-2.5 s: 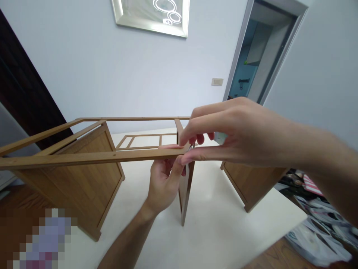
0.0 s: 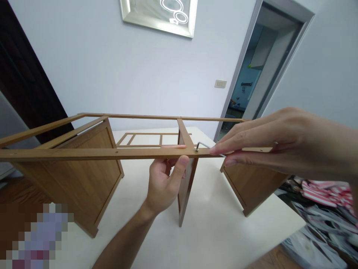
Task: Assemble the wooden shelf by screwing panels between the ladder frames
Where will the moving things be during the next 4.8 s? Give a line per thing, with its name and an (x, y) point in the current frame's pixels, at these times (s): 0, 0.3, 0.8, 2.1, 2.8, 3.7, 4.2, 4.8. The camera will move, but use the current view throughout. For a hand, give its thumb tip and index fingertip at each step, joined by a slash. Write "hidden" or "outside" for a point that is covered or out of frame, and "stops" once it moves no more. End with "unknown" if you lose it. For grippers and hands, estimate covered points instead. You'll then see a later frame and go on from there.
metal hex key: (211, 151) (211, 154) hidden (196, 142) (196, 145) (206, 157) (173, 138) (190, 141)

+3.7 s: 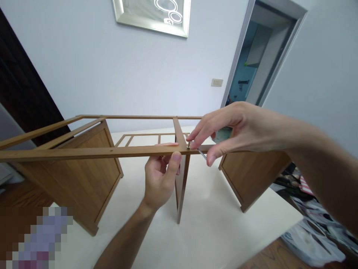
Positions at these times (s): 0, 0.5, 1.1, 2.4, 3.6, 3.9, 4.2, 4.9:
metal hex key: (200, 152) (167, 135) (185, 138) (188, 143) (186, 219) (186, 219) (184, 219) (202, 209)
right hand: (207, 164)/(190, 151) (160, 145)/(167, 140) (178, 133)/(178, 137) (188, 144)/(216, 145) (213, 155)/(203, 152) (205, 223)/(198, 220) (185, 223)/(184, 221) (210, 212)/(205, 215)

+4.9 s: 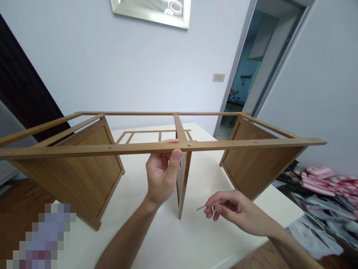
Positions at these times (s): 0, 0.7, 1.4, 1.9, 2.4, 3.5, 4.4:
metal hex key: (204, 208) (226, 141) (191, 137) (190, 138) (190, 138) (191, 138) (191, 142)
right hand: (212, 209)/(206, 212) (210, 133)/(213, 132) (192, 135)/(201, 140) (189, 135)/(203, 142) (193, 136)/(196, 143) (190, 139)/(196, 145) (187, 138)/(208, 138)

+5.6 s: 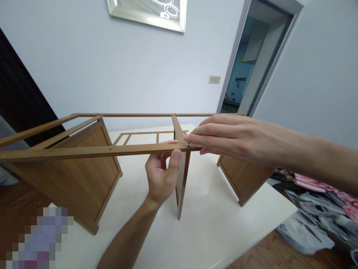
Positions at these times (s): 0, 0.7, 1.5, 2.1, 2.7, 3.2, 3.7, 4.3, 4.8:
metal hex key: (189, 142) (191, 141) (190, 142) (190, 141) (191, 140) (190, 141) (201, 153) (199, 152) (201, 155)
right hand: (207, 152)/(185, 145) (214, 155)/(184, 135) (204, 155)/(187, 145) (206, 150)/(198, 146) (204, 147)/(196, 141) (194, 154)/(202, 156) (197, 161)/(194, 154) (195, 151)/(191, 149) (201, 149)/(191, 151)

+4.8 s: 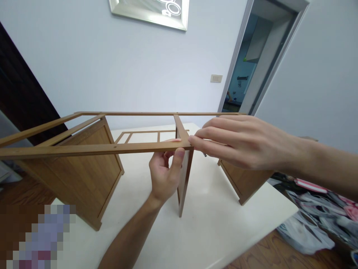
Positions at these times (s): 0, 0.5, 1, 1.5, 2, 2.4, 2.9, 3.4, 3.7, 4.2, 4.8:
metal hex key: (204, 154) (214, 133) (262, 170) (221, 191) (208, 221) (215, 210) (242, 198) hidden hidden hidden hidden
partly assembled wooden shelf: (178, 146) (178, 147) (177, 147) (178, 146) (180, 147) (181, 146) (170, 146) (161, 144) stops
small metal screw: hidden hidden hidden hidden hidden hidden hidden hidden hidden (247, 185) (268, 195)
left hand: (181, 147)/(179, 140) (182, 147)/(180, 142) (180, 146)/(180, 141) (188, 154)/(186, 139) (188, 152)/(188, 145) (187, 170)/(173, 151) (184, 174)/(179, 157) (188, 185)/(170, 178) (247, 217)/(257, 213) (264, 206)/(266, 200) (268, 198)/(265, 194)
right hand: (204, 148)/(193, 149) (204, 132)/(199, 132) (258, 172)/(250, 168) (224, 188)/(218, 192) (211, 213)/(208, 224) (216, 204)/(212, 212) (243, 202)/(236, 197) (259, 191)/(257, 193) (251, 191)/(249, 189) (243, 184)/(242, 180) (273, 195)/(267, 198)

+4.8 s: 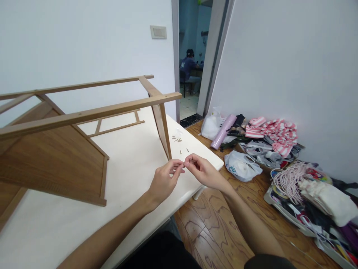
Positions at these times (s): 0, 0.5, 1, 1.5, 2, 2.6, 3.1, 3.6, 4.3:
metal hex key: hidden hidden hidden hidden hidden (149, 84) (103, 94) (76, 123) outside
partly assembled wooden shelf: (64, 127) (64, 127) (64, 127) outside outside outside outside hidden hidden
small metal screw: (184, 164) (162, 176) hidden hidden hidden hidden hidden hidden hidden
left hand: (182, 167)/(183, 163) (155, 181)/(159, 178) (75, 175)/outside (48, 171)/(19, 161) (26, 174)/outside (127, 131)/(124, 116) (77, 151)/(63, 122) (61, 176)/(27, 141) (32, 181)/(42, 194)
right hand: (185, 163)/(184, 166) (162, 175)/(165, 181) unknown

